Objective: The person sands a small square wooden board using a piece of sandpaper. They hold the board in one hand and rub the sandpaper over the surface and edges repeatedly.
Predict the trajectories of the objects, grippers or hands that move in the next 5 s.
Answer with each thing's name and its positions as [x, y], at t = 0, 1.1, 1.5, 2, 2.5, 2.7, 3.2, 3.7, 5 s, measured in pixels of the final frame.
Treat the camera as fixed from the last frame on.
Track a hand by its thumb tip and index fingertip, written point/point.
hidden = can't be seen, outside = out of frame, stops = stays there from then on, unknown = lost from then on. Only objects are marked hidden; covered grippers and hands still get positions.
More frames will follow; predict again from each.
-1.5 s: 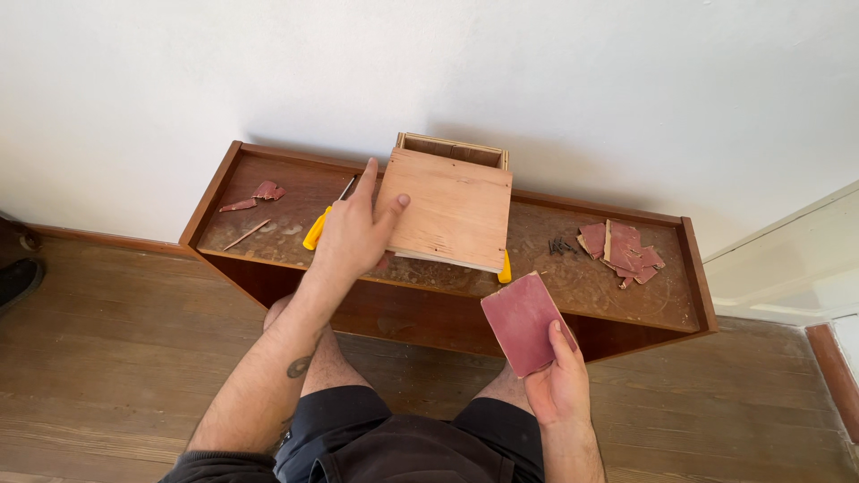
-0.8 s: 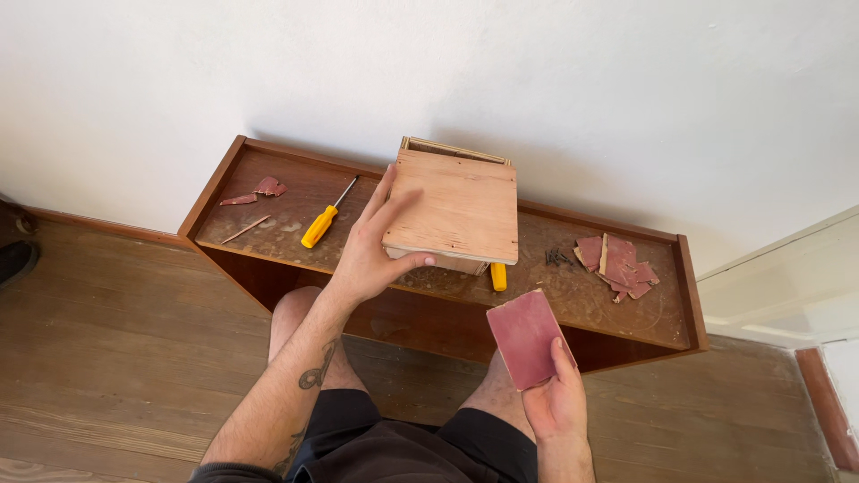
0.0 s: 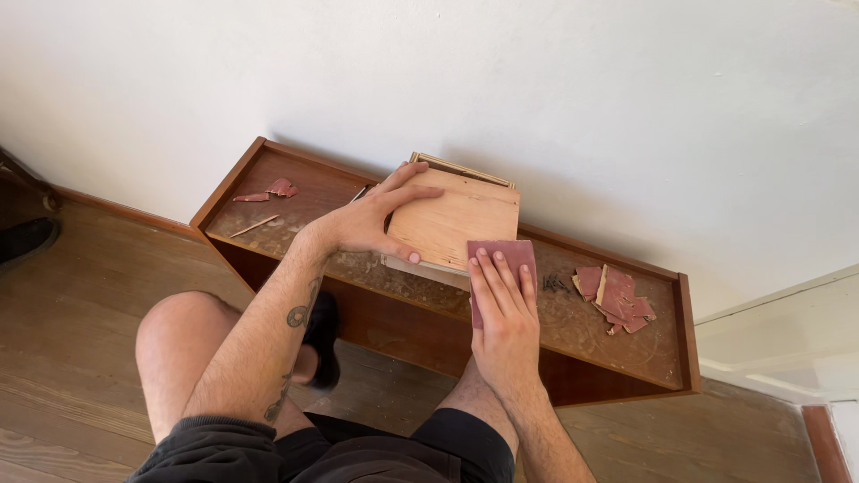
folded maroon sandpaper sheet: [502, 282] [465, 279] [469, 270] [480, 259] [481, 263] [441, 272] [448, 265] [469, 256] [459, 265]
left hand: [420, 271]/[441, 195] [406, 217]/[434, 194] [418, 223]/[434, 195] [409, 202]/[410, 174] [403, 206]/[400, 177] [404, 206]/[369, 157] [401, 206]/[391, 171] [396, 209]/[385, 174] [393, 210]/[369, 172]
right hand: [473, 297]/[471, 261] [452, 294]/[442, 252] [458, 287]/[448, 244] [468, 274]/[464, 237] [476, 286]/[468, 241] [430, 286]/[421, 260] [446, 281]/[424, 254] [464, 269]/[450, 240] [456, 281]/[437, 254]

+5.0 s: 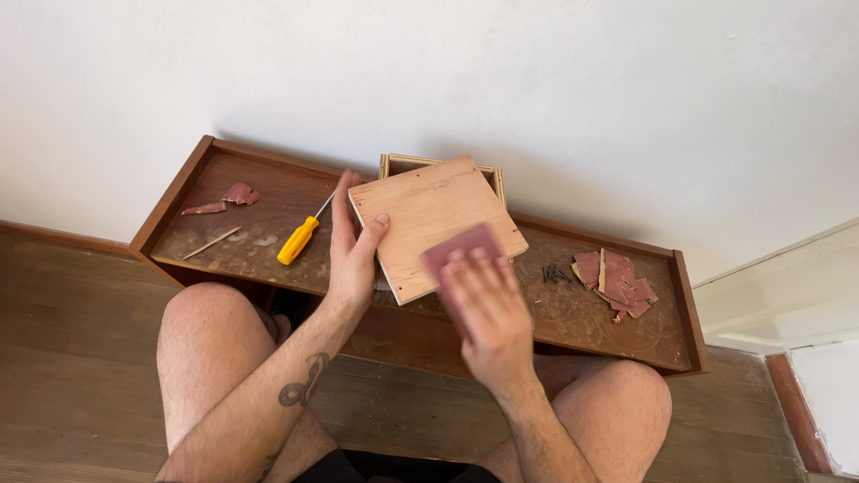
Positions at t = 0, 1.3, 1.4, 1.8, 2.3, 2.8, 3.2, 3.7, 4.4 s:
folded maroon sandpaper sheet: [468, 279] [497, 282] [435, 308] [427, 309] [472, 287] [476, 289] [473, 291] [428, 309] [470, 293]
left hand: [384, 220]/[349, 176] [359, 217]/[376, 197] [360, 218]/[375, 201] [361, 218]/[376, 209] [358, 218]/[373, 204] [360, 214]/[357, 172] [367, 215]/[344, 172] [366, 214]/[348, 177] [392, 336]/[408, 205]
right hand: [466, 297]/[443, 269] [491, 321]/[478, 265] [435, 334]/[409, 304] [424, 334]/[401, 309] [484, 321]/[452, 279] [479, 326]/[458, 275] [475, 319]/[455, 278] [440, 332]/[406, 311] [453, 315]/[452, 289]

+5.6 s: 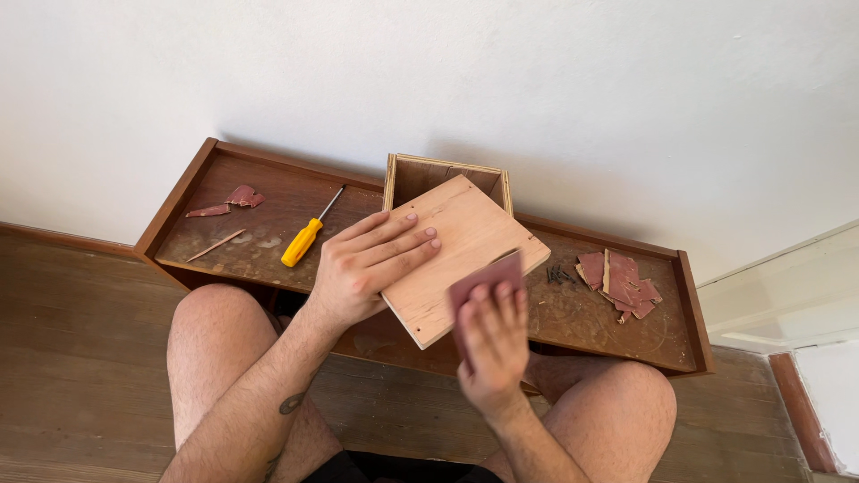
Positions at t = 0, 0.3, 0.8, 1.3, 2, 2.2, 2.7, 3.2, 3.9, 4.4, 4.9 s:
square plywood board: [452, 256] [454, 251] [455, 250] [452, 250] [487, 239] [486, 237] [488, 239] [486, 234] [486, 230] [486, 235] [484, 237]
folded maroon sandpaper sheet: [486, 307] [470, 323] [468, 316] [529, 275] [490, 256] [488, 255] [525, 252] [562, 239] [466, 275] [497, 251] [523, 242]
left hand: [410, 265]/[436, 243] [411, 252]/[430, 233] [424, 260]/[432, 240] [426, 261]/[432, 240] [443, 243]/[453, 231] [443, 245]/[452, 225] [453, 255]/[452, 231] stops
right hand: [476, 335]/[470, 305] [436, 340]/[448, 326] [453, 354]/[434, 325] [511, 300]/[511, 264] [479, 295]/[464, 255] [484, 292]/[468, 258] [504, 266]/[501, 231] [546, 253]/[547, 213] [454, 299]/[456, 265] [491, 276]/[464, 247] [519, 263]/[504, 224]

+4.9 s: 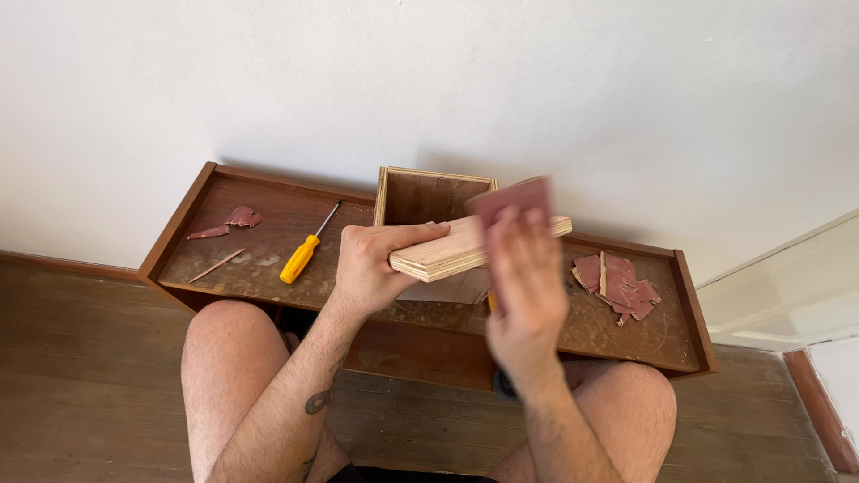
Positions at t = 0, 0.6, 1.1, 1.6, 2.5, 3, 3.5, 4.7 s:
square plywood board: [475, 243] [475, 243] [477, 242] [477, 241] [476, 246] [481, 215] [445, 215] [405, 245]
folded maroon sandpaper sheet: [511, 246] [534, 244] [481, 268] [450, 290] [476, 277] [637, 263] [498, 261] [448, 288]
left hand: [445, 258]/[443, 234] [431, 257]/[444, 231] [427, 251]/[440, 230] [441, 250]/[444, 238] [431, 251]/[449, 234] [457, 264]/[442, 226] [365, 226]/[412, 216] [347, 240]/[327, 192]
right hand: [509, 266]/[491, 229] [525, 285]/[518, 222] [459, 302]/[458, 261] [440, 317]/[414, 291] [447, 303]/[453, 278] [620, 289]/[654, 253] [513, 308]/[465, 261] [472, 332]/[422, 276]

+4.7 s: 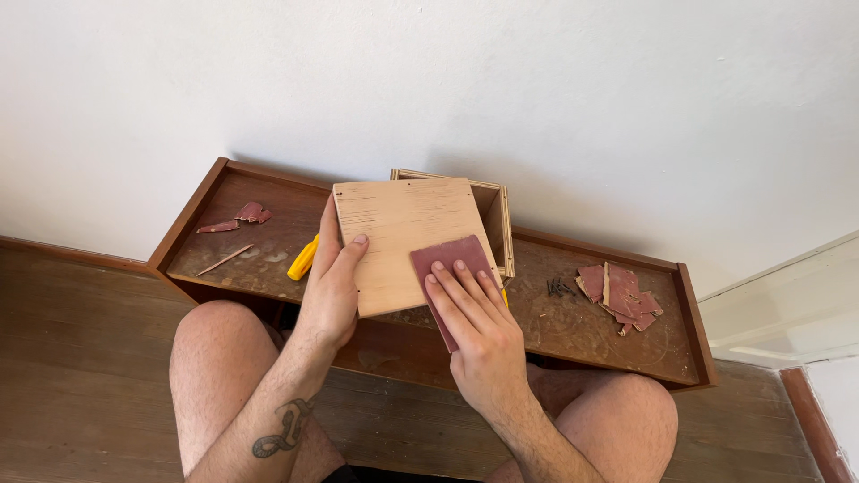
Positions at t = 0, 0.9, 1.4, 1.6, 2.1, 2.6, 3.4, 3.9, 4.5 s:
square plywood board: [415, 246] [416, 241] [440, 229] [442, 233] stops
folded maroon sandpaper sheet: [456, 290] [521, 257] [576, 256] [579, 259] [454, 315] [486, 306] [437, 308] [499, 288] [433, 308]
left hand: [358, 239]/[339, 191] [354, 232]/[374, 218] [424, 271]/[435, 260] [437, 288]/[446, 259] [423, 267]/[423, 227] [430, 270]/[426, 227] [430, 267]/[427, 231] [429, 268]/[426, 228] [423, 258]/[425, 228]
right hand: [478, 334]/[431, 277] [529, 278]/[511, 244] [582, 274]/[571, 238] [583, 279]/[579, 238] [454, 337]/[428, 305] [474, 323]/[460, 293] [431, 322]/[410, 296] [474, 301]/[484, 271] [434, 328]/[411, 299]

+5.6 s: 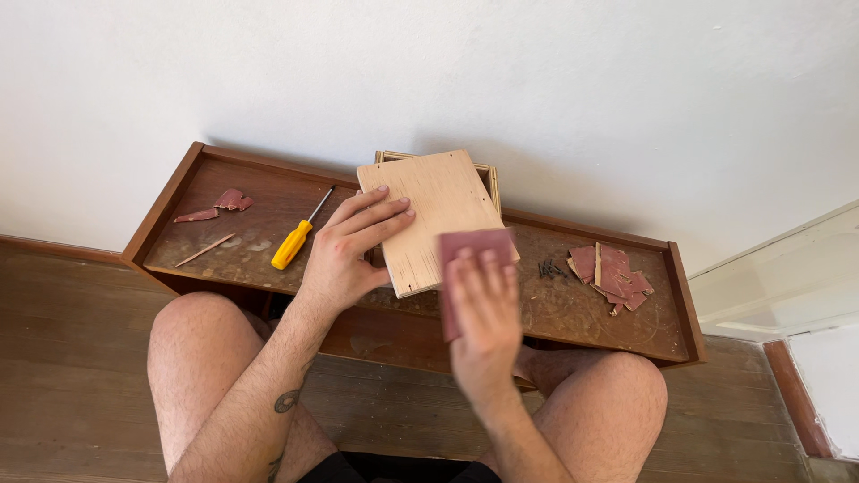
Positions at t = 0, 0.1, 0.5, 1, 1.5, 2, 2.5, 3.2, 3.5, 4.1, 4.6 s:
folded maroon sandpaper sheet: [476, 282] [429, 299] [430, 301] [434, 301] [489, 279] [508, 279] [467, 295] [483, 287] [497, 285] [412, 321] [468, 299]
right hand: [468, 294]/[448, 263] [425, 316]/[406, 290] [415, 319]/[407, 293] [418, 319]/[415, 292] [472, 293]/[462, 264] [495, 293]/[495, 262] [445, 312]/[447, 283] [462, 301]/[470, 267] [486, 299]/[477, 268] [397, 343]/[384, 320] [454, 323]/[448, 289]

